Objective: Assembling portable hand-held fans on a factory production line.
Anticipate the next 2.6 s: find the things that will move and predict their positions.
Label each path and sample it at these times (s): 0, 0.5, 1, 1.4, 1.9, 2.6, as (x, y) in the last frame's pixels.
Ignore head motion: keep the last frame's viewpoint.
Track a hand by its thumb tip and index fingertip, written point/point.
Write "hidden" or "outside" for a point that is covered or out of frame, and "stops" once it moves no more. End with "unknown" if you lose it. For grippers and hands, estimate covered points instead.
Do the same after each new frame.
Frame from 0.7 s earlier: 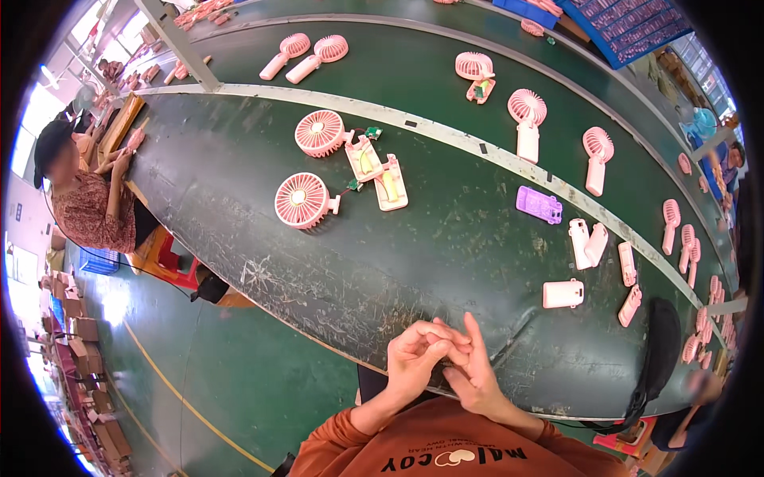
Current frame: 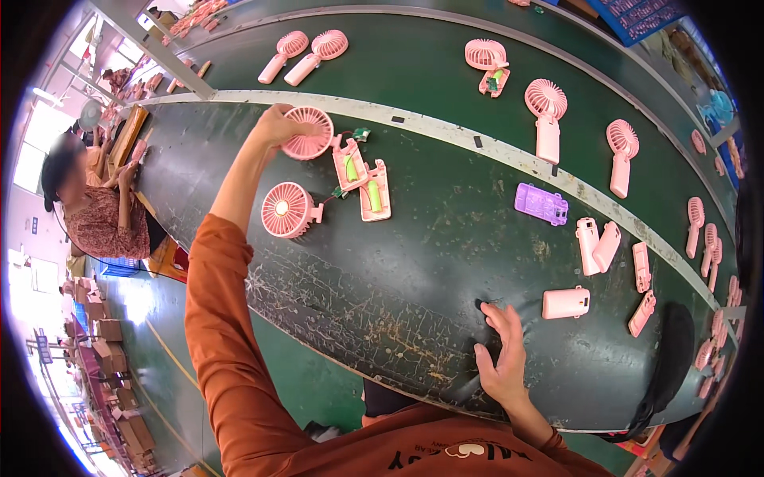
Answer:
pink fan head with wired open handle: (306, 132) (168, 67) hidden hidden (130, 435) (335, 266)
left hand: (317, 127)/(304, 114) (176, 81)/(178, 12) unknown
right hand: (480, 349)/(506, 303) (492, 350)/(516, 306) (510, 364)/(535, 327) (525, 375)/(553, 343) stops

